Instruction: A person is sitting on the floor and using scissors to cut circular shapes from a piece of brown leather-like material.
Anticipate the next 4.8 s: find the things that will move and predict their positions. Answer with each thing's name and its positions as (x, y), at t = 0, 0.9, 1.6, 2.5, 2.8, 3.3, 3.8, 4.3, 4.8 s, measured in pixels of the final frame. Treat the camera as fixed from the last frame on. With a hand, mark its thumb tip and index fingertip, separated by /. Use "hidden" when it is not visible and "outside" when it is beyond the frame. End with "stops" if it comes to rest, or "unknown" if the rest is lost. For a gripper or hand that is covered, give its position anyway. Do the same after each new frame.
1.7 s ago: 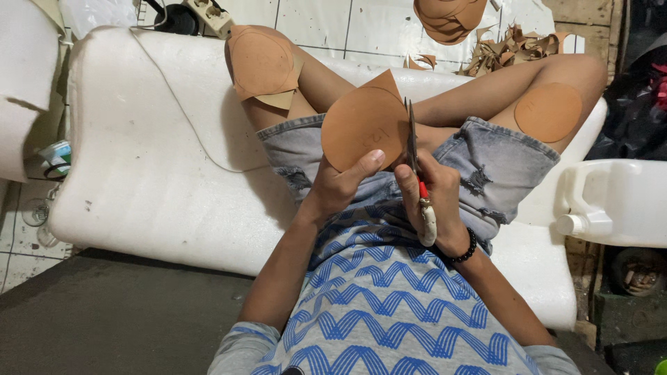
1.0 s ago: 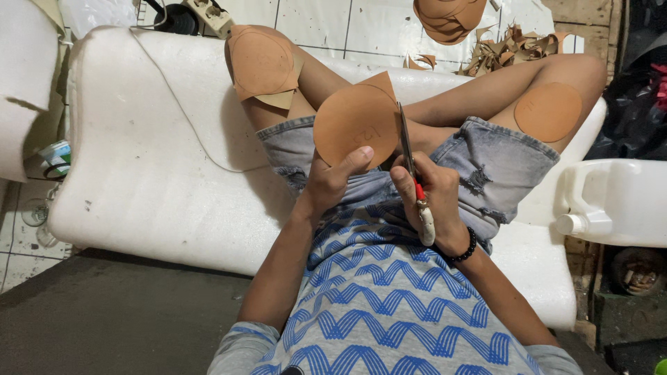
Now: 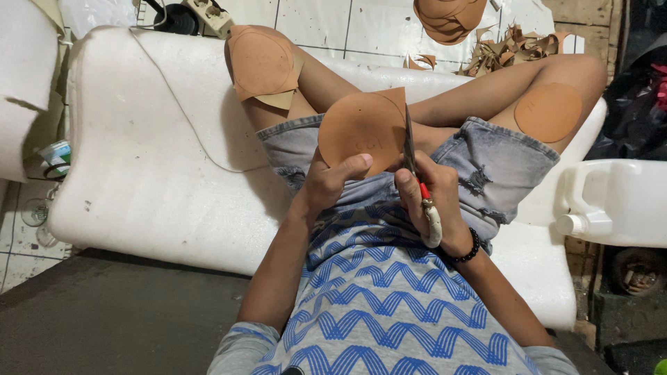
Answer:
left hand: (370, 154)/(368, 138) (383, 142)/(381, 126) (374, 149)/(372, 120) (389, 144)/(394, 145) (386, 143)/(389, 151) (381, 144)/(381, 142) (379, 146)/(379, 144) (372, 147)/(370, 137) (371, 152)/(376, 141)

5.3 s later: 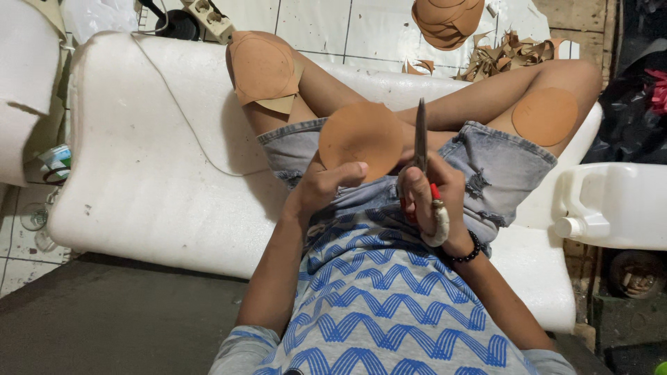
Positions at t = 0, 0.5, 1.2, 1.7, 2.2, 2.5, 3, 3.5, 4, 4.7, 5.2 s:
red-handled scissors: (423, 182) (551, 143) (560, 175) (509, 186) (477, 153) (452, 173) (451, 190) (426, 199) (428, 200) (423, 199) (419, 200)
round brown leather piece: (361, 142) (509, 101) (536, 121) stops
brown leather square with traced circle: (264, 68) (264, 68) (264, 68) (264, 68) (270, 67) (361, 125) (391, 160) (373, 147) stops
left hand: (367, 162)/(369, 150) (379, 166)/(387, 121) (266, 113)/(260, 96) (243, 96)/(219, 82) (248, 94)/(244, 89) (334, 136)/(328, 122) (386, 163)/(383, 172) (368, 153)/(361, 172) (370, 155)/(365, 173) (368, 177)/(370, 156) (379, 168)/(379, 148)
right hand: (410, 166)/(398, 171) (543, 120)/(538, 137) (565, 149)/(576, 141) (279, 79)/(263, 71) (367, 114)/(340, 126) (448, 159)/(425, 149) (423, 181)/(423, 147) (410, 191)/(406, 188) (410, 189)/(412, 192) (409, 188)/(406, 188) (402, 190)/(406, 199)

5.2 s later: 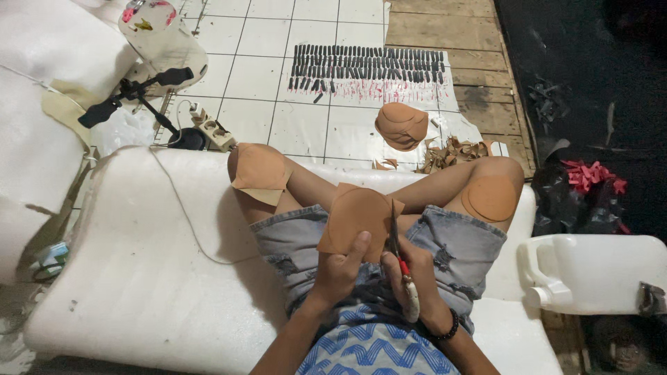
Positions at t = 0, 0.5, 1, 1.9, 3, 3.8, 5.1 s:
brown leather square with traced circle: (360, 222) (352, 219) (358, 223) (358, 223) (353, 225) (347, 227) (362, 210)
right hand: (386, 253)/(390, 261) (385, 254)/(381, 259) (387, 251)/(384, 251) (387, 252)/(386, 254) (383, 252)/(384, 257) (380, 255)/(378, 256) (388, 246)/(383, 247)

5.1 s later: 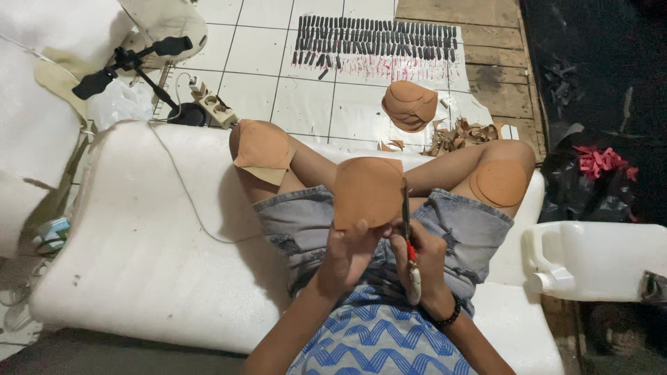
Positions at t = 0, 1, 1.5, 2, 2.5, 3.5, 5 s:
brown leather square with traced circle: (368, 193) (352, 198) (361, 199) (359, 198) (361, 200) (348, 199) (353, 200)
left hand: (369, 220)/(366, 190) (358, 209)/(357, 198) (365, 211)/(358, 201) (363, 210)/(353, 198) (367, 211)/(359, 200) (367, 211)/(361, 209) (373, 220)/(362, 200)
right hand: (394, 230)/(388, 231) (383, 239)/(371, 238) (387, 233)/(379, 233) (384, 234)/(382, 239) (388, 232)/(384, 239) (382, 236)/(380, 244) (384, 233)/(387, 247)

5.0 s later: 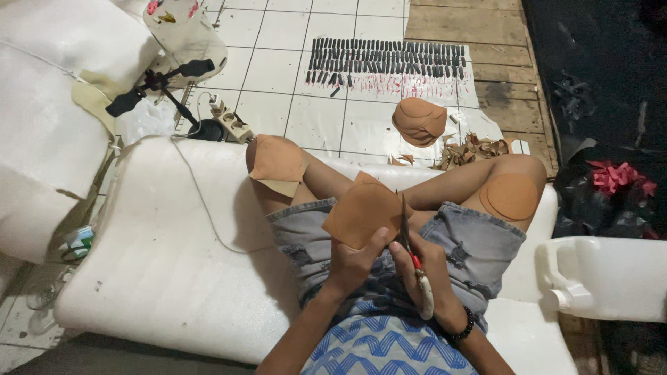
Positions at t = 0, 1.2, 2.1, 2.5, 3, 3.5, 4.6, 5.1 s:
left hand: (383, 231)/(372, 212) (382, 231)/(373, 211) (382, 230)/(375, 210) (380, 230)/(373, 210) (370, 225)/(367, 205) (377, 229)/(374, 212) stops

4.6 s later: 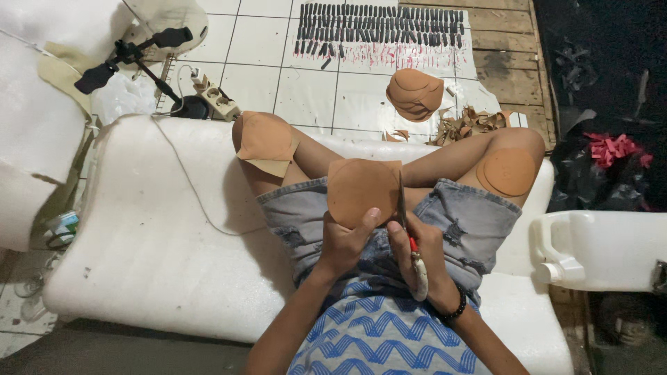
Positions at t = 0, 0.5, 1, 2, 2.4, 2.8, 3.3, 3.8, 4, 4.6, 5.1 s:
red-handled scissors: (410, 237) (404, 238) (406, 238) (402, 236) (401, 237) (401, 238) (405, 238) (402, 239) (402, 239) (425, 226) (408, 233)
brown leather square with traced circle: (364, 192) (358, 190) (362, 192) (358, 194) (354, 191) (352, 189) (358, 192) (352, 191) (349, 191) (384, 200) (357, 192)
left hand: (374, 212)/(369, 192) (373, 210)/(365, 191) (373, 212)/(370, 189) (379, 215)/(365, 188) (375, 212)/(363, 188) (370, 210)/(362, 187) (374, 216)/(368, 191) (364, 211)/(359, 187) (360, 211)/(357, 191) (402, 237)/(397, 206) (358, 198)/(367, 186)
right hand: (394, 222)/(391, 234) (390, 225)/(385, 230) (391, 224)/(387, 231) (389, 224)/(383, 228) (386, 225)/(380, 228) (384, 225)/(378, 228) (392, 226)/(386, 230) (389, 227)/(383, 233) (388, 225)/(381, 232) (411, 202)/(410, 222) (393, 219)/(380, 223)

